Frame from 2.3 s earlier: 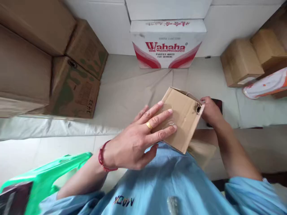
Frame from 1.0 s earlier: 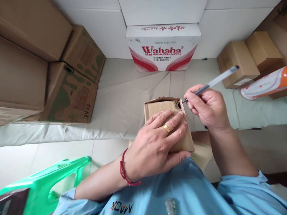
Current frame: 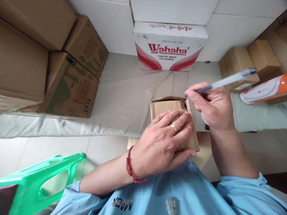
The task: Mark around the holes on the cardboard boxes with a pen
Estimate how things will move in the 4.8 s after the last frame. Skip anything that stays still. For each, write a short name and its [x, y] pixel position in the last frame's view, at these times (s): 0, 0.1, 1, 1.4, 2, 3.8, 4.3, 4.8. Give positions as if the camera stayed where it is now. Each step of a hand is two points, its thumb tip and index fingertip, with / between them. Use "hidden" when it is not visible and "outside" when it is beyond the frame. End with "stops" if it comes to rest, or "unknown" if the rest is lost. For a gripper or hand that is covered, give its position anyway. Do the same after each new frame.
small taped cardboard box with a torn corner hole: [173, 118] [173, 118] [172, 119] [172, 119] [172, 118] [175, 128] [172, 127] [160, 115]
black and clear pen: [221, 83] [225, 84] [210, 85] [219, 82] [212, 86] [195, 106] stops
left hand: [197, 155]/[193, 124] [197, 155]/[192, 121] [196, 153]/[190, 118] [196, 154]/[196, 128] [196, 152]/[196, 128] [160, 127]/[160, 116] [149, 145]/[147, 122] [148, 112]/[148, 106]
right hand: [188, 91]/[187, 97] [198, 86]/[191, 95] [191, 90]/[192, 96] [197, 88]/[196, 95] [188, 94]/[192, 101] unknown

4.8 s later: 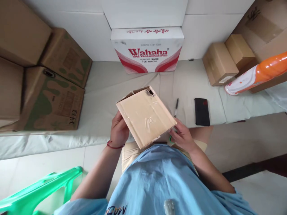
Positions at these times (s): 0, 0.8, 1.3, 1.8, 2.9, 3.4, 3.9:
small taped cardboard box with a torn corner hole: [146, 117] [148, 118] [139, 117] [133, 118] [152, 116] [166, 123] [88, 69]
black smartphone: [202, 112] [204, 111] [165, 114] [155, 121] [202, 110] stops
left hand: [131, 115]/[133, 110] [141, 124]/[120, 97] [142, 125]/[120, 97] [141, 125]/[125, 97] [141, 119]/[140, 108] [136, 146]/[139, 116] [89, 91]/[59, 78]
right hand: [171, 128]/[167, 117] [197, 120]/[210, 114] [160, 138]/[182, 107] [155, 136]/[173, 110] [194, 116]/[204, 109] [172, 122]/[161, 120] [174, 120]/[169, 121]

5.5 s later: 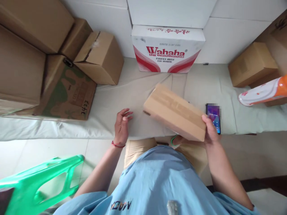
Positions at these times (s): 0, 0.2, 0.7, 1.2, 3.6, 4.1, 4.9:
long narrow cardboard box with a white label: [176, 113] [162, 118] [164, 119] [176, 125] [176, 128] [169, 123] [156, 118]
left hand: [125, 117]/[129, 109] [132, 119]/[136, 110] [127, 119]/[137, 112] [146, 137]/[140, 122] [137, 133]/[138, 123] [139, 130]/[134, 118] [159, 114]/[157, 99]
right hand: [202, 115]/[195, 116] [188, 115]/[183, 114] [195, 121]/[188, 117] [203, 127]/[201, 121] [201, 132]/[201, 117] [186, 139]/[199, 115] [175, 139]/[169, 131]

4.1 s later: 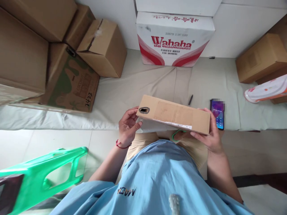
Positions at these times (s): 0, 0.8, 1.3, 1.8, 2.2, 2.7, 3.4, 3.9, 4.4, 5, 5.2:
black and clear pen: [191, 100] [191, 100] [185, 104] [199, 70] [173, 79] [176, 70] [174, 73] [175, 74] [174, 73] [180, 73] [176, 73]
long narrow cardboard box with a white label: [174, 115] [161, 111] [165, 116] stops
left hand: [143, 122]/[138, 111] [164, 107]/[161, 92] [170, 123]/[171, 110] [175, 127]/[174, 107] [175, 125]/[174, 106] stops
right hand: [189, 133]/[204, 109] [179, 132]/[173, 124] [193, 104]/[191, 103] [188, 69]/[189, 72] [164, 75]/[161, 79] [169, 69]/[165, 80] [166, 75]/[166, 84] [166, 75]/[166, 84] [166, 75]/[166, 85] [172, 72]/[170, 80] [168, 73]/[167, 81]

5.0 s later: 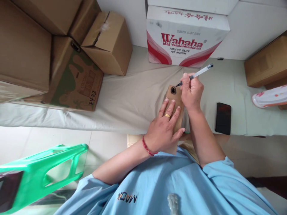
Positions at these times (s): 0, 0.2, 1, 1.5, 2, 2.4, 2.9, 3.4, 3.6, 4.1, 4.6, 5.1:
black and clear pen: [195, 75] [190, 76] [191, 75] [189, 76] [203, 86] [197, 106] stops
black smartphone: [223, 118] [223, 118] [223, 118] [223, 118] [223, 118] [223, 118] [223, 117] [223, 120] [212, 119] [192, 109] [190, 112] [200, 119]
long narrow cardboard box with a white label: [172, 119] [172, 119] [172, 120] [173, 120] [172, 119] [171, 119] [173, 116] [169, 118] [175, 116] [171, 84] [170, 91] [169, 98]
left hand: [183, 129]/[180, 108] [183, 129]/[180, 108] [183, 128]/[180, 108] [183, 129]/[180, 108] [182, 128]/[180, 108] [179, 128]/[180, 107] [182, 125]/[184, 105] [175, 159]/[181, 128] [178, 148]/[189, 127] [181, 141]/[188, 125] [179, 138]/[184, 130] [181, 138]/[189, 127]
right hand: [185, 74]/[179, 82] [181, 75]/[177, 83] [182, 74]/[179, 83] [179, 77]/[179, 87] [194, 83]/[188, 81] [202, 111]/[203, 101] [212, 121]/[228, 119] [211, 125]/[226, 123] [206, 124]/[217, 119] [176, 124]/[198, 107] [172, 123]/[197, 109] [181, 130]/[207, 116]

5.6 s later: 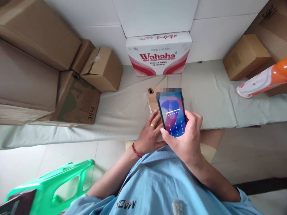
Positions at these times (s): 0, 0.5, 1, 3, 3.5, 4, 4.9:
black smartphone: [172, 113] [208, 113] stops
long narrow cardboard box with a white label: [155, 107] [155, 112] [162, 113] [92, 105] stops
flat cardboard box with a printed rectangle: [246, 57] [246, 57] [246, 57] [246, 57] hidden hidden [178, 118]
left hand: [169, 139]/[171, 123] [152, 138]/[154, 119] [153, 122]/[152, 116] [130, 120]/[128, 115] [131, 120]/[129, 115] [137, 119]/[136, 115] [162, 125]/[154, 113]
right hand: [164, 126]/[182, 110] [201, 120]/[216, 113] [181, 119]/[182, 111] unknown

